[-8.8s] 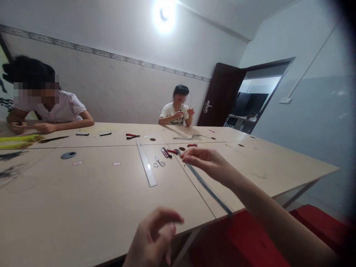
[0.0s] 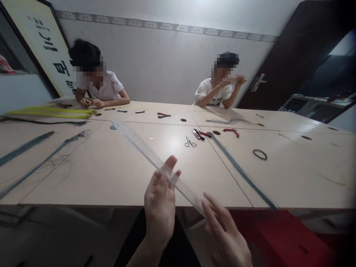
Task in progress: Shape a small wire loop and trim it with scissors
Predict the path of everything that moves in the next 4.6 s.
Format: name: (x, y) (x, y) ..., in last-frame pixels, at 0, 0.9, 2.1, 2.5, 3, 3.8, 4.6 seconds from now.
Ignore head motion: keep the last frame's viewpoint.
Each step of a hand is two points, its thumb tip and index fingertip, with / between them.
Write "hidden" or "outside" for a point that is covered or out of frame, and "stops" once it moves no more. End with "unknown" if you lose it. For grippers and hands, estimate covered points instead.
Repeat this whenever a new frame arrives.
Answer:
clear plastic ruler: (161, 166) (222, 200) hidden outside (341, 250) (340, 254) (322, 255)
small wire loop: hidden (200, 199) hidden (207, 208) (215, 225) (219, 228) (212, 220)
left hand: (163, 172)/(169, 179) (199, 197)/(206, 211) (187, 189)/(187, 196) (205, 207)/(207, 223) (214, 225)/(215, 247) (211, 222)/(222, 236) (206, 221)/(206, 233)

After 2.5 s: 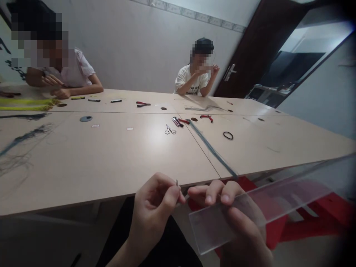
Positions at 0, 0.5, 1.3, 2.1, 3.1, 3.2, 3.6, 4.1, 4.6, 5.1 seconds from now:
clear plastic ruler: (273, 202) (264, 192) (264, 196) (254, 199) (245, 205) (244, 205) (241, 203) (240, 204) (240, 204) (238, 206)
small wire loop: (177, 184) (184, 197) (188, 198) (183, 193) (183, 197) (183, 196) (184, 198) (182, 197) stops
left hand: (176, 184)/(177, 196) (183, 197)/(183, 214) (182, 196)/(189, 204) (178, 195)/(177, 205) (186, 193)/(185, 215) (186, 193)/(186, 215) (188, 193)/(189, 212) (188, 192)/(184, 219) (187, 191)/(182, 219) (186, 190)/(180, 218)
right hand: (227, 206)/(223, 204) (232, 195)/(227, 195) (236, 196)/(230, 195) (224, 198)/(219, 197) (223, 202)/(223, 198) (224, 202)/(224, 198) (222, 201)/(225, 197) (222, 202)/(222, 197) (221, 201)/(222, 197) (221, 201)/(220, 198)

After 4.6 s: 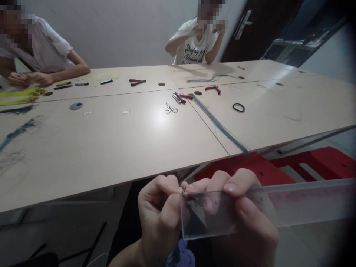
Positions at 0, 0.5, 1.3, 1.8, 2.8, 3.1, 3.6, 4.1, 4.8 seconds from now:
clear plastic ruler: hidden hidden hidden hidden (282, 173) (194, 126) (156, 120) (147, 131) (133, 129)
small wire loop: (184, 191) (183, 191) (182, 191) (181, 193) (152, 165) (134, 155) (137, 157) (140, 161) (166, 165)
left hand: (191, 187)/(185, 218) (189, 185)/(184, 216) (191, 188)/(175, 217) (188, 188)/(179, 219) (156, 165)/(153, 179) (138, 154)/(136, 170) (139, 156)/(140, 171) (141, 156)/(144, 169) (172, 163)/(167, 177)
right hand: (240, 196)/(244, 195) (240, 196)/(240, 196) (240, 197)/(238, 196) (242, 199)/(235, 199) (239, 162)/(215, 171) (181, 141)/(183, 149) (166, 141)/(168, 139) (158, 137)/(161, 134) (173, 163)/(167, 172)

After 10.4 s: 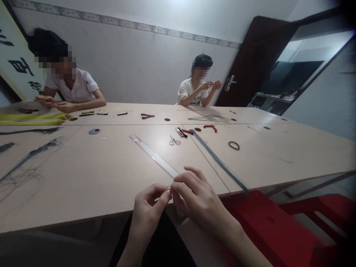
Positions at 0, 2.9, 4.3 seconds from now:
small wire loop: (169, 188) (154, 183) (157, 198)
small metal scissors: (174, 140) (180, 158) (177, 222)
left hand: (171, 189)/(172, 196) (160, 184)/(154, 191) (159, 195)/(160, 208)
right hand: (176, 187)/(173, 196) (174, 170)/(180, 174) (172, 247)/(171, 227)

